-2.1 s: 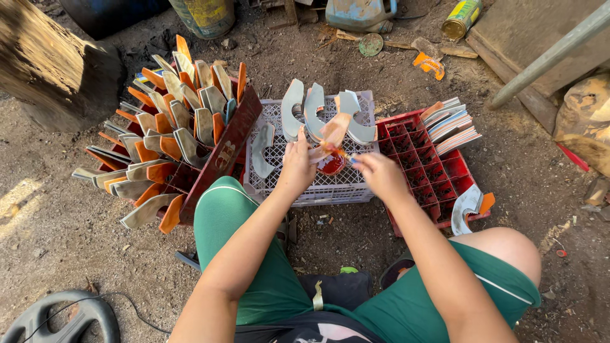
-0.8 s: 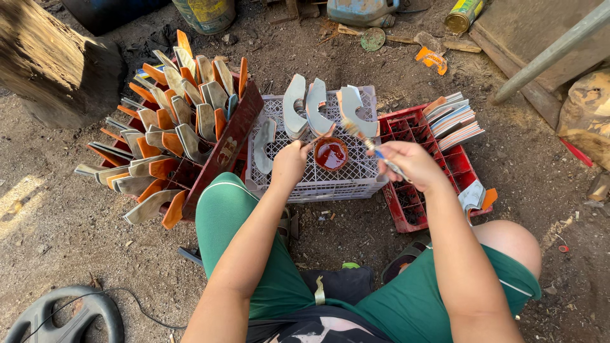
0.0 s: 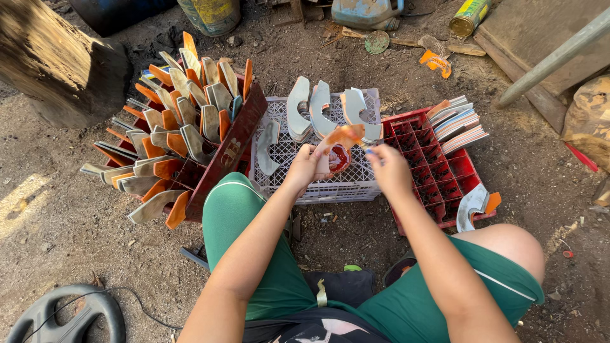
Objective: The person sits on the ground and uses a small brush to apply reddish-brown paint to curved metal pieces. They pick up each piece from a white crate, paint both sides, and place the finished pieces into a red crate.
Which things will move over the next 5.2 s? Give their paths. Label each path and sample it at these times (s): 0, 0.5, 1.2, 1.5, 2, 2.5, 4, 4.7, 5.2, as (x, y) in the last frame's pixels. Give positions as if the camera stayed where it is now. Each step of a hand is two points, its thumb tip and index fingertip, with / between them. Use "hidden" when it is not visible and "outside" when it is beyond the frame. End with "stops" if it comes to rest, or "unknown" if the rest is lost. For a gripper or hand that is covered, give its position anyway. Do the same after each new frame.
small blue-handled paintbrush: (368, 151) (350, 157) (359, 155) (371, 148) (386, 134) (364, 144) (352, 159) (346, 162) (362, 153)
curved metal piece coated reddish-brown: (333, 140) (332, 138) (331, 130) (329, 133) (327, 128) (339, 121) (325, 150) (320, 150) (315, 144)
left hand: (318, 149)/(322, 150) (318, 148)/(322, 150) (314, 146)/(320, 146) (312, 146)/(317, 147) (309, 145)/(316, 146) (339, 150)/(339, 147) (307, 177)/(305, 164) (308, 178)/(302, 165) (303, 170)/(298, 159)
right hand: (365, 157)/(368, 153) (359, 160)/(361, 154) (361, 159)/(365, 155) (369, 153)/(373, 150) (391, 144)/(385, 146) (347, 157)/(348, 156) (357, 164)/(361, 163) (353, 167)/(357, 168) (367, 160)/(371, 157)

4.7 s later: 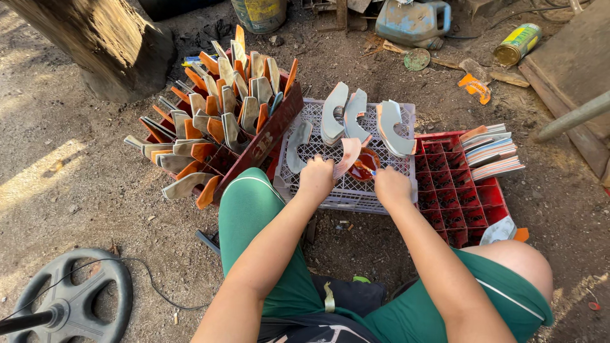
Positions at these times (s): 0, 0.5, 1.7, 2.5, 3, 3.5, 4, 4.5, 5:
small blue-handled paintbrush: (372, 171) (392, 165) (383, 177) (389, 178) (383, 176) (391, 170) (396, 173) (404, 167) (414, 164)
curved metal piece coated reddish-brown: (349, 156) (345, 150) (355, 156) (360, 158) (364, 167) (367, 166) (364, 162) stops
left hand: (332, 181)/(329, 168) (329, 173)/(326, 162) (333, 172)/(333, 166) (336, 174)/(342, 165) (339, 178)/(347, 168) (338, 182)/(350, 166) stops
right hand: (379, 178)/(382, 179) (396, 172)/(400, 170) (386, 184)/(385, 177) (394, 184)/(394, 177) (396, 182)/(395, 175) (392, 180)/(392, 172) (401, 179)/(400, 172) (407, 176)/(406, 167) (415, 174)/(416, 166)

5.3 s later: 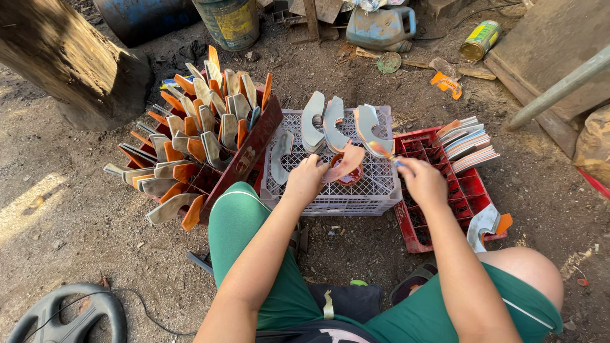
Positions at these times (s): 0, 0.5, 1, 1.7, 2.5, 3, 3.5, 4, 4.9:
small blue-handled paintbrush: (395, 161) (377, 174) (390, 160) (367, 166) (375, 158) (354, 172) (369, 166) (363, 170) (374, 168)
curved metal piece coated reddish-brown: (348, 163) (350, 174) (348, 168) (319, 162) (321, 170) (331, 169) (334, 167) (329, 165) (328, 164)
left hand: (319, 183)/(328, 166) (319, 185)/(333, 172) (317, 185)/(328, 171) (318, 165)/(327, 164) (310, 167)/(329, 166) (322, 169)/(339, 170) stops
right hand: (397, 171)/(397, 164) (387, 175)/(385, 165) (389, 170)/(389, 161) (372, 171)/(375, 168) (382, 165)/(375, 167) (364, 176)/(364, 168) (365, 176)/(365, 168) (373, 174)/(373, 168) (371, 176)/(374, 172)

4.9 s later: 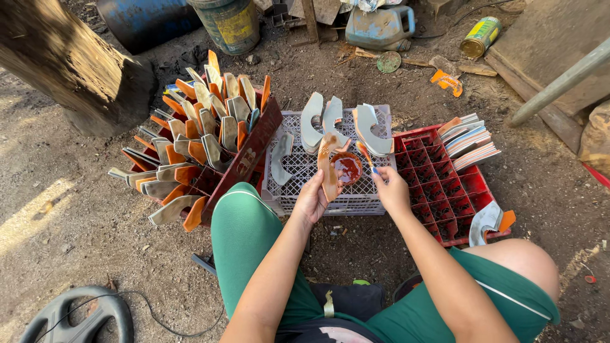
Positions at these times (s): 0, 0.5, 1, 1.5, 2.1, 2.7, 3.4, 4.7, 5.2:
small blue-handled paintbrush: (373, 167) (372, 162) (373, 161) (365, 176) (376, 158) (388, 160) (383, 165) (359, 176) (354, 179)
curved metal piece coated reddish-brown: (326, 164) (332, 167) (333, 171) (328, 169) (327, 169) (331, 169) (328, 167) (315, 164) (298, 160)
left hand: (319, 169)/(334, 167) (324, 174)/(339, 173) (323, 175)/(339, 175) (316, 170)/(332, 171) (315, 169)/(333, 169) (319, 171)/(335, 171) (316, 170)/(333, 170) (306, 167)/(327, 164) (296, 165)/(309, 159)
right hand: (370, 176)/(372, 171) (376, 172)/(378, 166) (377, 168)/(379, 161) (368, 181)/(372, 179) (373, 169)/(375, 163) (379, 168)/(381, 161) (382, 171)/(383, 165) (359, 186)/(369, 171) (358, 175)/(367, 161)

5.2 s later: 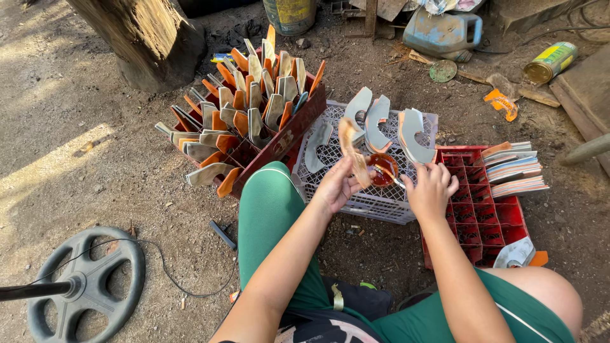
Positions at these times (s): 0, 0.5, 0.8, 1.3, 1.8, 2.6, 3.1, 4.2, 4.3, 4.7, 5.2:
small blue-handled paintbrush: (396, 181) hidden hidden hidden hidden (409, 186) stops
curved metal piece coated reddish-brown: (350, 151) (276, 121) (261, 119) (258, 117) (258, 117) (260, 130) (254, 138) hidden hidden hidden hidden
left hand: (347, 155)/(360, 151) (272, 126)/(279, 114) (257, 123)/(270, 112) (258, 114)/(267, 104) (257, 122)/(284, 118) (272, 170)/(275, 162) (269, 170)/(261, 155) (264, 112)/(262, 111) (270, 111)/(267, 111) (276, 123)/(273, 111) (298, 111)/(297, 93)
right hand: (403, 179)/(417, 166) (298, 125)/(309, 115) (266, 109)/(278, 102) (271, 92)/(284, 85) (264, 100)/(276, 95) (260, 123)/(268, 116) (302, 115)/(306, 111) (364, 155)/(365, 153) (364, 157)/(365, 155) (365, 163)/(367, 162) (370, 163)/(371, 159)

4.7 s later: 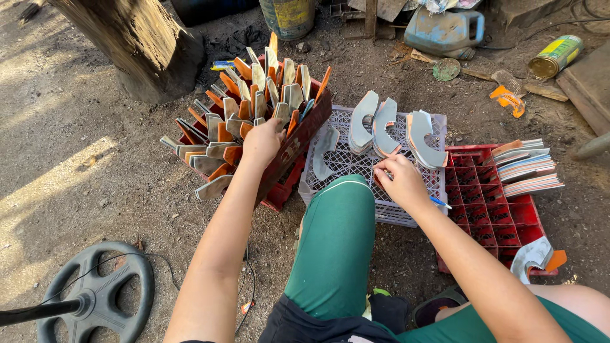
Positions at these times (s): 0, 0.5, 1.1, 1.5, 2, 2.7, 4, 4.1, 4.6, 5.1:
curved gray metal piece: (319, 153) (319, 153) (322, 148) (341, 161) (341, 182) (313, 166) (445, 204) (445, 204) (439, 193) (386, 149)
curved pale orange metal piece: hidden hidden hidden (342, 158) (345, 184) (333, 163) (356, 167) stops
left hand: (282, 135)/(279, 122) (307, 123)/(304, 105) (338, 178)/(331, 164) (327, 183)/(324, 178) (342, 183)/(351, 192) (319, 179)/(321, 172) (420, 231)/(435, 196) (416, 231)/(424, 191) (412, 223)/(420, 193) (372, 182)/(370, 172)
right hand: (377, 171)/(378, 170) (381, 170)/(382, 167) (314, 177)/(326, 155) (348, 176)/(345, 167) (354, 201)/(348, 194) (340, 201)/(341, 185) (460, 180)/(444, 176) (464, 179)/(448, 176) (455, 167)/(439, 168) (422, 167)/(420, 167)

